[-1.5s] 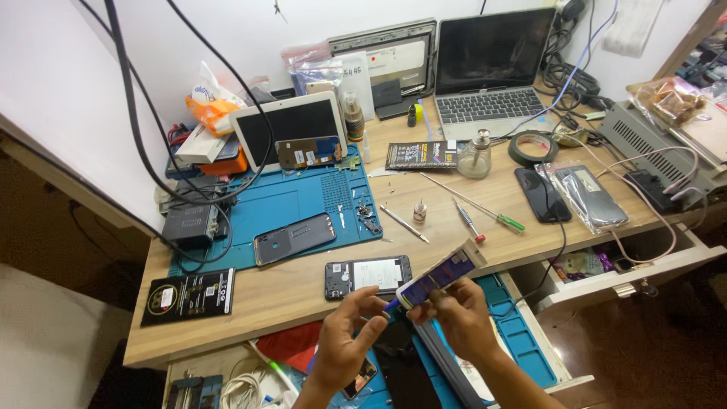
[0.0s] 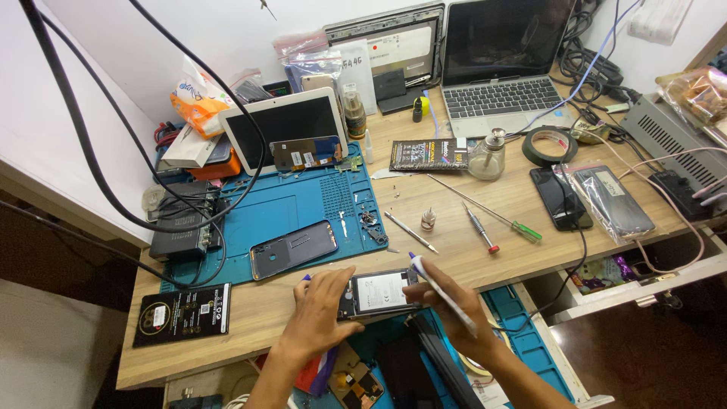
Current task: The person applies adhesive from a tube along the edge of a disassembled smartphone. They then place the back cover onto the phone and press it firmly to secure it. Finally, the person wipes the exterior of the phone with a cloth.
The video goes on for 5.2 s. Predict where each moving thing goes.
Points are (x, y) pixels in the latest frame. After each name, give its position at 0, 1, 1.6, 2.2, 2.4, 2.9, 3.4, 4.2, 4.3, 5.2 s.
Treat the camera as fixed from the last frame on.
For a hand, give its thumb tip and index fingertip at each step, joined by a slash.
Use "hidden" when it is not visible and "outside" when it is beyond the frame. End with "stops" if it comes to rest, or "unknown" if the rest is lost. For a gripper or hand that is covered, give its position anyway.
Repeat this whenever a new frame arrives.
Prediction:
white and blue adhesive tube: (444, 295) (406, 312) (490, 317) (448, 296) (439, 289) (435, 290) (431, 315) stops
black smartphone without back cover: (375, 292) (355, 288) (372, 327) stops
left hand: (363, 330)/(353, 269) (333, 285)/(340, 265) (357, 296)/(369, 309) (364, 299)/(371, 305) (363, 298)/(372, 298) (359, 299)/(368, 302) (359, 303)/(369, 303) (359, 304)/(368, 311) stops
right hand: (429, 298)/(424, 260) (401, 316)/(407, 282) (477, 322)/(466, 306) (426, 295)/(414, 284) (458, 269)/(405, 276) (447, 274)/(410, 273) (407, 313)/(398, 297) (407, 308)/(401, 292) stops

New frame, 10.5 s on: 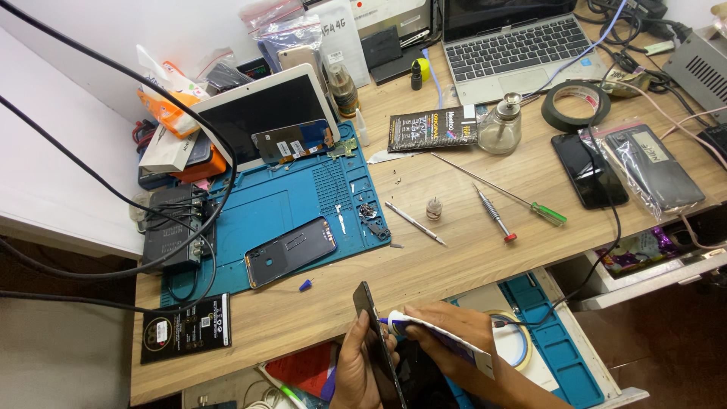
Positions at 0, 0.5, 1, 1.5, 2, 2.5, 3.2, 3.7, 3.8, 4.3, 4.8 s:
white and blue adhesive tube: (442, 339) (443, 341) (442, 342) (440, 343) (442, 347) (442, 347) (440, 344) (439, 344) (440, 345) (473, 297) (379, 297)
black smartphone without back cover: (378, 344) (379, 344) (377, 344) (376, 344) (376, 345) (377, 346) (375, 346) (375, 346) (376, 346) (367, 346) (290, 359)
left hand: (363, 311)/(374, 322) (363, 310)/(373, 321) (361, 310)/(372, 320) (360, 311)/(371, 318) (358, 310)/(370, 315) (359, 310)/(372, 315) (358, 310)/(371, 316) (358, 310)/(369, 318) (359, 310)/(370, 317) (349, 310)/(363, 313) (265, 332)/(284, 330)
right hand: (410, 329)/(405, 313) (410, 330)/(407, 313) (410, 333)/(404, 314) (410, 333)/(405, 316) (409, 340)/(403, 319) (410, 339)/(402, 320) (410, 335)/(401, 319) (409, 334)/(401, 316) (409, 336)/(402, 318) (442, 301)/(439, 285) (386, 311)/(384, 282)

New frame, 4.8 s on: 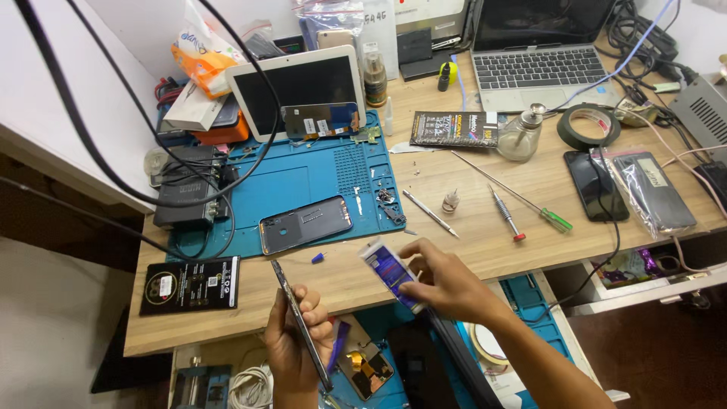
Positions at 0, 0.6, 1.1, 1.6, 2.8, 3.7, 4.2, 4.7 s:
white and blue adhesive tube: (394, 276) (325, 295) (338, 281) (343, 276) (344, 276) (333, 272) (332, 270) (353, 279)
black smartphone without back cover: (301, 324) (305, 344) (348, 314) (346, 307) (347, 307) (349, 306) (351, 306) (303, 325)
small blue tube cap: (317, 258) (357, 266) (395, 274) (391, 269) (391, 271) (374, 273) (369, 272) hidden
left hand: (280, 295)/(299, 295) (279, 316)/(299, 310) (324, 272)/(342, 264) (324, 271)/(347, 258) (325, 270)/(343, 259) (327, 271)/(351, 260) (329, 270)/(348, 258) (280, 295)/(303, 293)
right hand: (400, 289)/(400, 263) (326, 257)/(330, 259) (392, 279)/(399, 278) (391, 273)/(388, 265) (393, 275)/(390, 266) (371, 278)/(381, 270) (374, 275)/(383, 275) (389, 291)/(387, 283)

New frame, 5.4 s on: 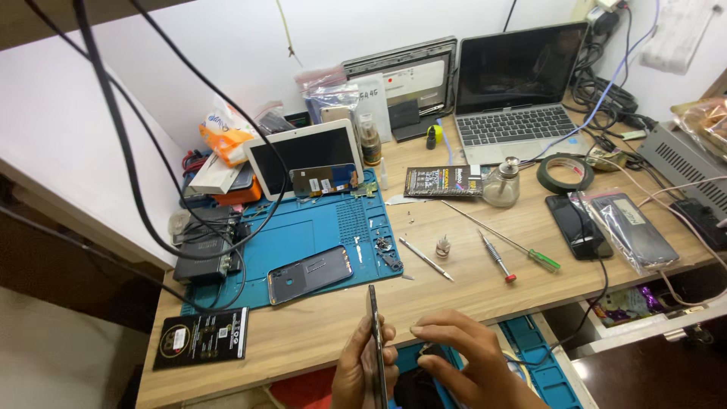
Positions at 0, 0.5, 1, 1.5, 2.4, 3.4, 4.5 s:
black smartphone without back cover: (377, 347) (391, 345) (393, 345) (394, 349) (393, 356) (395, 359) (397, 362)
left hand: (365, 320)/(382, 317) (381, 332)/(397, 324) (384, 327)/(399, 324) (388, 328)/(397, 330) (387, 332)/(400, 334) (387, 339)/(405, 342) (390, 340)/(406, 344)
right hand: (421, 357)/(414, 334) (419, 382)/(401, 331) (416, 383)/(397, 332) (422, 394)/(400, 341) (428, 408)/(398, 354) stops

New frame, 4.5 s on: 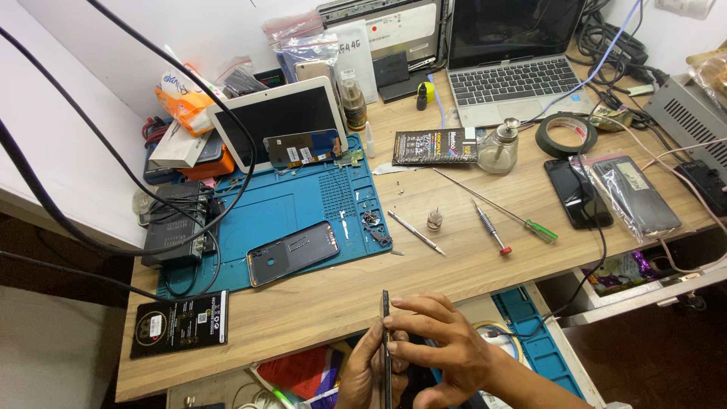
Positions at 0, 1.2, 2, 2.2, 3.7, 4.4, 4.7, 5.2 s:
black smartphone without back cover: (386, 350) (386, 351) (386, 356) (385, 356) (382, 356) (383, 356) (383, 354) (369, 335)
left hand: (379, 322)/(396, 325) (384, 324)/(396, 327) (382, 334)/(393, 318) (383, 332)/(394, 319) (379, 326)/(394, 324) (379, 328)/(393, 322) (379, 326)/(392, 324) (366, 299)/(381, 304)
right hand: outside/(391, 350) outside/(392, 357) (433, 408)/(392, 368) (431, 407)/(390, 367) outside/(387, 363) outside/(388, 360) outside/(384, 359) (402, 389)/(373, 326)

